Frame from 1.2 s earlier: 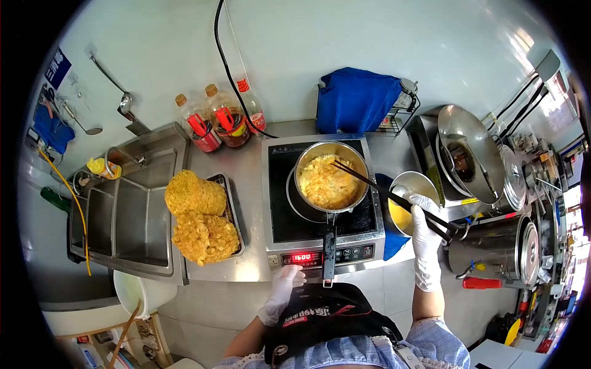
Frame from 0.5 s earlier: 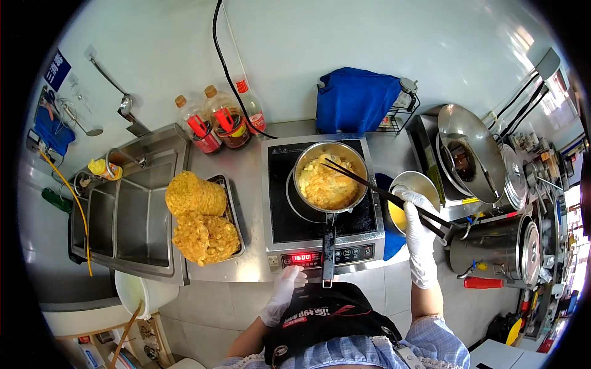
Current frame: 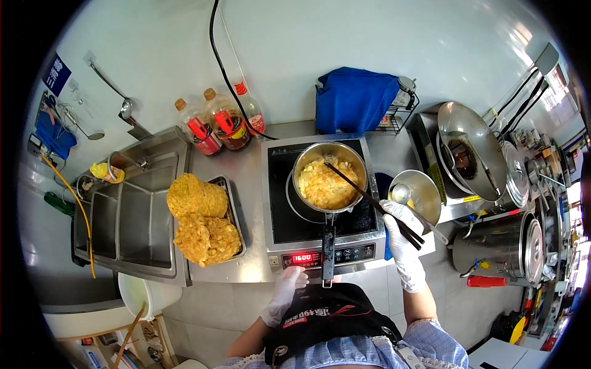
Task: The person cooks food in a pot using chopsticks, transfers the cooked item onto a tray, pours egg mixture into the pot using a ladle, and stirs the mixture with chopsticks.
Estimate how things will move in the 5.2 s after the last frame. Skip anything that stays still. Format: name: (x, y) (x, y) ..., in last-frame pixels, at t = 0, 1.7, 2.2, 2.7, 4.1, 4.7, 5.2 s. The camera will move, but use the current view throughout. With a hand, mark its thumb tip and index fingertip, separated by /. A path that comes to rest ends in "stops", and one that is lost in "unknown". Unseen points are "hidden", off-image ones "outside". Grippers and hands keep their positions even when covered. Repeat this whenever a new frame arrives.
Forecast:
pair of long black chopsticks: (376, 205) hidden (377, 215) (378, 221) (377, 212) (381, 207) (385, 209)
left hand: (297, 268)/(304, 270) (300, 268)/(308, 270) (299, 268)/(307, 270) (300, 268)/(306, 270) (323, 264)/(333, 263) (311, 262)/(321, 261) (310, 262)/(320, 262)

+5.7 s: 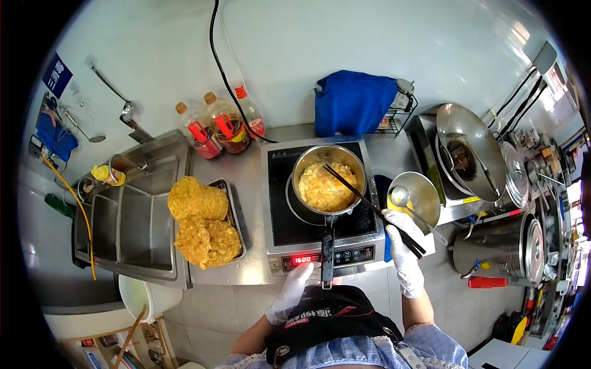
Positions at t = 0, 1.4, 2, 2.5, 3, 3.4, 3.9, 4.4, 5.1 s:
pair of long black chopsticks: (377, 210) (382, 230) (381, 225) (393, 226) (384, 219) (398, 221) (384, 218) (386, 218) (383, 234)
round golden egg fritter: (328, 186) (322, 184) (318, 183) (314, 184) (314, 183) (313, 183) (319, 184) stops
right hand: (386, 226)/(388, 217) (385, 245)/(390, 237) (382, 237)/(388, 229) (394, 234)/(401, 224) (384, 222)/(387, 214) (403, 231)/(410, 219) (387, 228)/(392, 219) (390, 229)/(395, 220) (382, 246)/(389, 235)

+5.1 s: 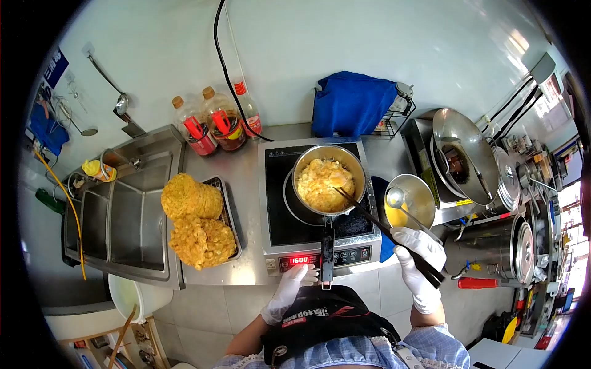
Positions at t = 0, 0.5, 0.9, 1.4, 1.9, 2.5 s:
pair of long black chopsticks: (390, 235) (380, 230) (393, 230) (372, 219) (383, 218) (377, 224)
right hand: (389, 247)/(396, 236) (377, 243)/(383, 232) (389, 243)/(395, 231) (367, 238)/(373, 225) (381, 240)/(388, 227) (377, 246)/(383, 233)

